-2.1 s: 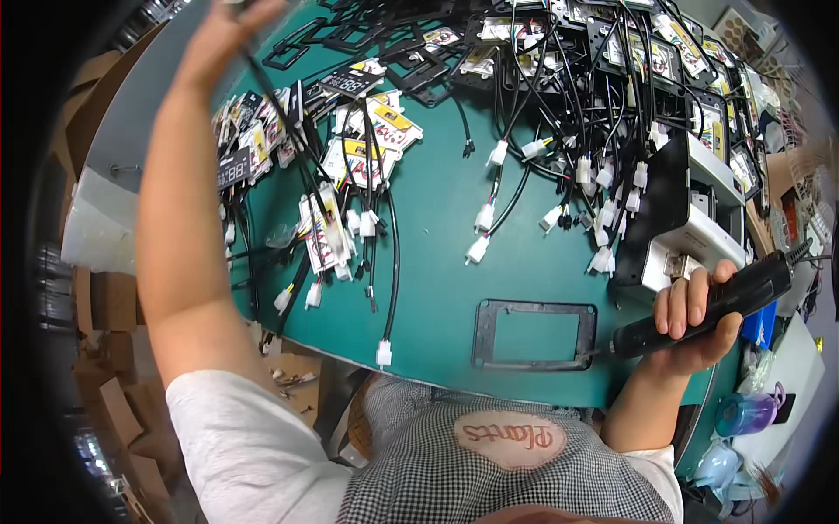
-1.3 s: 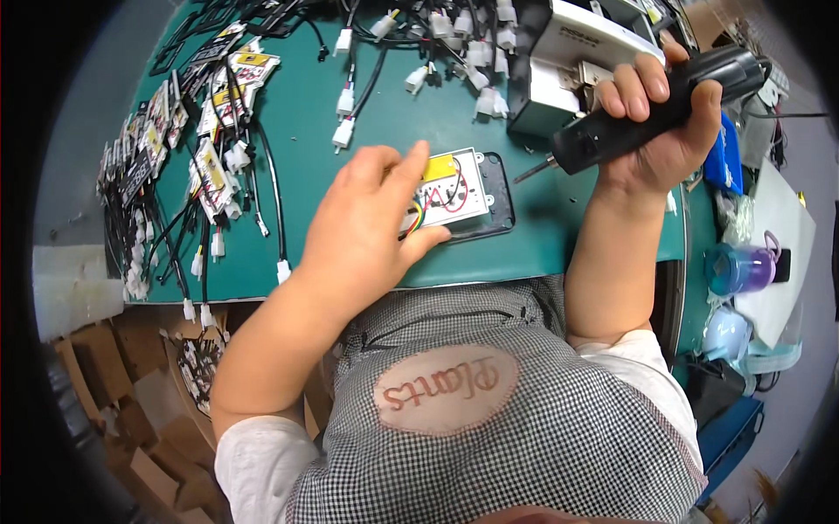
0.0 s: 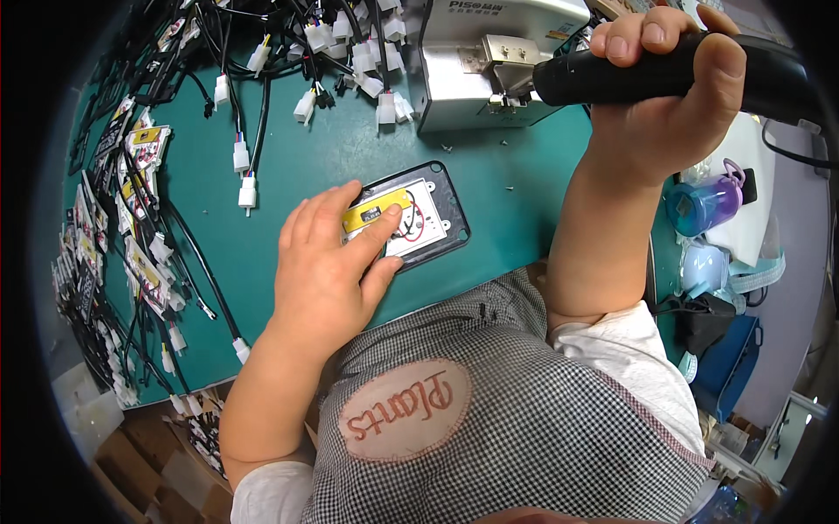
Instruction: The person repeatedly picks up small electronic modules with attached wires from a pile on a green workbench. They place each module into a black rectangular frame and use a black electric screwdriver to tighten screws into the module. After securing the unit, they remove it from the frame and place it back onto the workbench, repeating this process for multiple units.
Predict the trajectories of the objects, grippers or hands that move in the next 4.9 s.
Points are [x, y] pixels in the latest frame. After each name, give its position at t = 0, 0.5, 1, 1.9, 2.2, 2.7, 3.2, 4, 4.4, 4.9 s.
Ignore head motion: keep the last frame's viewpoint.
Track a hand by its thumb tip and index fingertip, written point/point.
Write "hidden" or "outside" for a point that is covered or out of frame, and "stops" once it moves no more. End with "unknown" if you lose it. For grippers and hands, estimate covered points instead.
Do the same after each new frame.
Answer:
black electric screwdriver: [669, 72] [582, 114] [562, 107] [620, 144] [566, 183] [580, 166] [672, 69] [634, 92] [460, 234] [310, 291]
black rectangular frame: [400, 220] [402, 218] [401, 220] [406, 220] [403, 221] [399, 223] [401, 222] [405, 221] [390, 227] [379, 231]
white electronic module with wires: [396, 220] [396, 220] [393, 222] [400, 220] [396, 222] [394, 221] [397, 221] [400, 222] [382, 230] [359, 227]
right hand: [766, 83]/[718, 5] [574, 140]/[563, 32] [481, 156]/[470, 54] [719, 172]/[646, 43] [609, 241]/[554, 100] [528, 191]/[540, 90] [765, 53]/outside [743, 52]/outside [675, 329]/[475, 79] [306, 363]/[284, 178]

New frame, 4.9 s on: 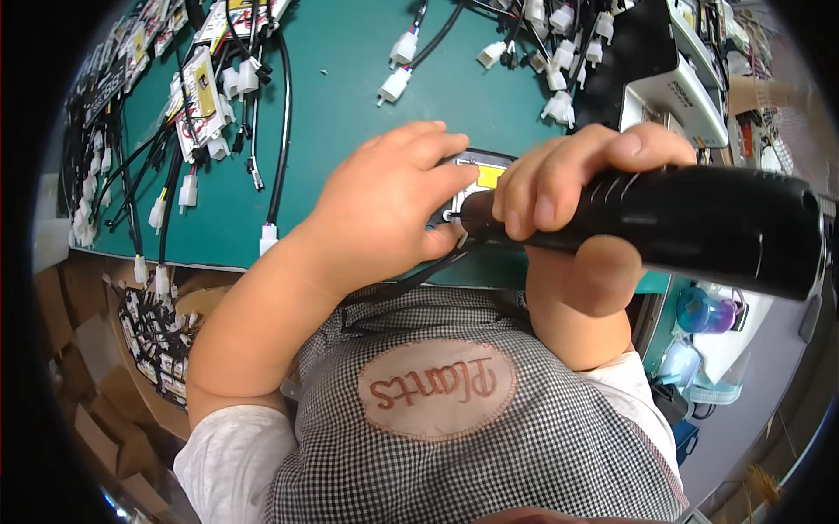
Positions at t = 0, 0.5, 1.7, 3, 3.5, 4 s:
black electric screwdriver: [642, 220] [652, 251] [766, 230] [715, 184] stops
black rectangular frame: hidden hidden outside [455, 177] [502, 163] [487, 187]
left hand: [450, 227]/[468, 172] [454, 225]/[485, 168] outside [373, 165]/[376, 109] [447, 260]/[468, 211] [459, 257]/[477, 230]
right hand: [613, 279]/[620, 119] [527, 302]/[588, 173] [774, 300]/[745, 182] [769, 222]/[744, 133] [767, 209]/[758, 132] [769, 217]/[751, 133]

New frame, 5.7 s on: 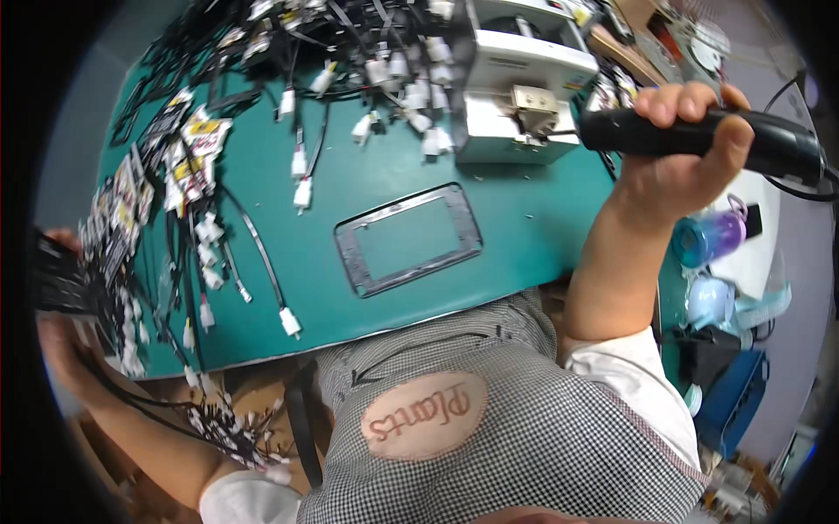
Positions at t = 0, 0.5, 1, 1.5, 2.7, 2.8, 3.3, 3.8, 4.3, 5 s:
black electric screwdriver: [695, 135] [670, 117] [593, 152] [556, 136] [652, 99] [651, 97] [650, 139] [566, 219] [548, 200] [669, 114]
black rectangular frame: [409, 240] [409, 240] [422, 231] [425, 231] [423, 232] [423, 232] [428, 232] [430, 232] [424, 234] [431, 231]
white electronic module with wires: [63, 278] [222, 243] [420, 231] [421, 231] [422, 232] [423, 232] [425, 231] [424, 232] [421, 232] [429, 231]
left hand: [83, 286]/[63, 241] [230, 302]/[206, 230] [410, 273]/[410, 229] [419, 265]/[423, 225] stops
right hand: [745, 135]/[720, 83] [703, 105]/[680, 59] [655, 159]/[608, 71] [590, 122]/[562, 66] [699, 56]/[675, 36] [697, 53]/[672, 34] [711, 126]/[669, 70] [615, 262]/[584, 145] [514, 240]/[517, 134] [718, 99]/[690, 69]

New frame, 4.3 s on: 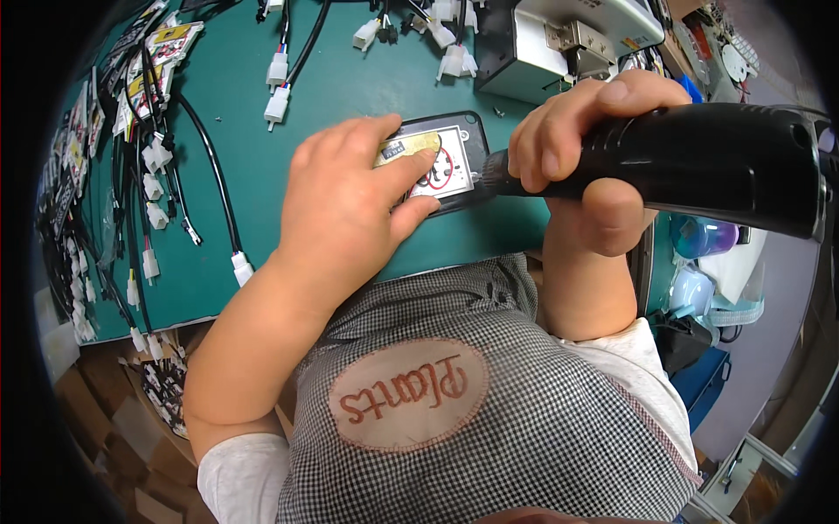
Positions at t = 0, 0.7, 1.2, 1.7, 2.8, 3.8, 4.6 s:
black electric screwdriver: [655, 157] [739, 110] [711, 132] [464, 161] [709, 123] [716, 88] [671, 66]
black rectangular frame: [422, 168] [432, 165] [429, 168] [400, 170] [380, 77] hidden hidden
white electronic module with wires: [421, 164] [430, 164] [427, 167] [388, 167] [378, 76] hidden hidden
black rectangular frame: outside outside outside outside outside hidden [376, 190]
left hand: [417, 203]/[427, 157] [414, 206]/[424, 156] [379, 209]/[395, 151] [364, 211]/[358, 139] [283, 122]/[284, 62] unknown
right hand: [610, 198]/[616, 64] [789, 121]/[770, 81] [784, 168]/[760, 69] [600, 209]/outside [792, 196]/[734, 31] [785, 151]/[698, 17] [763, 113]/[678, 4]

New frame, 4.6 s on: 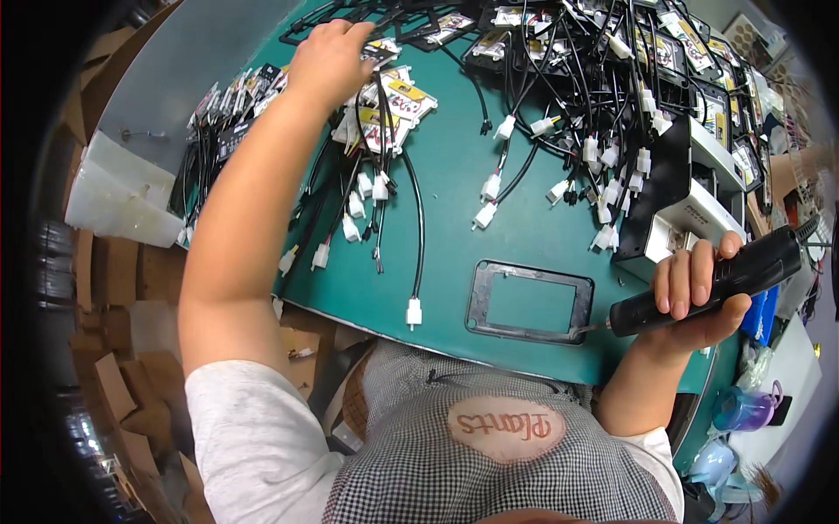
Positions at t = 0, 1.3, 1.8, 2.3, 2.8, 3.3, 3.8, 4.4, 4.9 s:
black electric screwdriver: [708, 282] [731, 306] [731, 338] [729, 327] [761, 326] [755, 306] [722, 308] [704, 305] [759, 301]
black rectangular frame: [530, 303] [530, 303] [530, 303] [551, 297] [570, 304] [577, 306] stops
white electronic module with wires: hidden [188, 105] [540, 302] [553, 295] [568, 303] stops
left hand: [366, 58]/[376, 27] [144, 160]/[153, 59] [520, 337]/[553, 279] [527, 322]/[550, 294] [537, 320]/[564, 298] [542, 326]/[570, 301] stops
right hand: [749, 307]/[728, 242] [773, 333]/[763, 253] [768, 372]/[766, 301] [770, 357]/[764, 289] [797, 359]/[801, 313] [796, 315]/[798, 275] [754, 318]/[752, 263] [656, 323]/[681, 258] [804, 303]/[802, 263]

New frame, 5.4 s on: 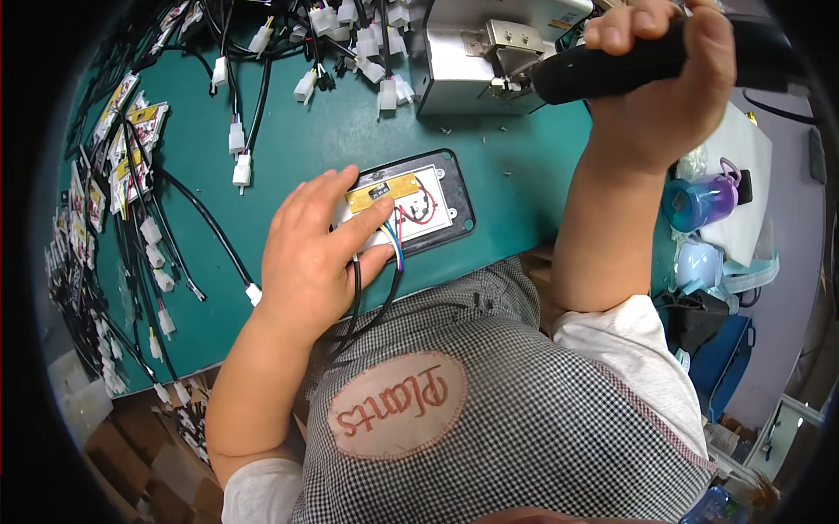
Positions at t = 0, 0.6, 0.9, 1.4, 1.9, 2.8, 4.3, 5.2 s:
black electric screwdriver: [662, 63] [630, 75] [597, 161] [585, 220] [696, 70] [369, 265] [427, 155] [510, 202]
black rectangular frame: [403, 206] [403, 206] [406, 206] [398, 210] [404, 206] [368, 225] [347, 235] [347, 235]
white electronic module with wires: [397, 206] [398, 206] [400, 207] [394, 208] [399, 206] [359, 215] [361, 230] [361, 230]
right hand: [742, 31]/outside [702, 49]/outside [650, 209]/[596, 74] [550, 290]/[550, 136] [766, 82]/[731, 23] [521, 378]/[316, 117] [606, 141]/[429, 17] [752, 237]/[596, 26]

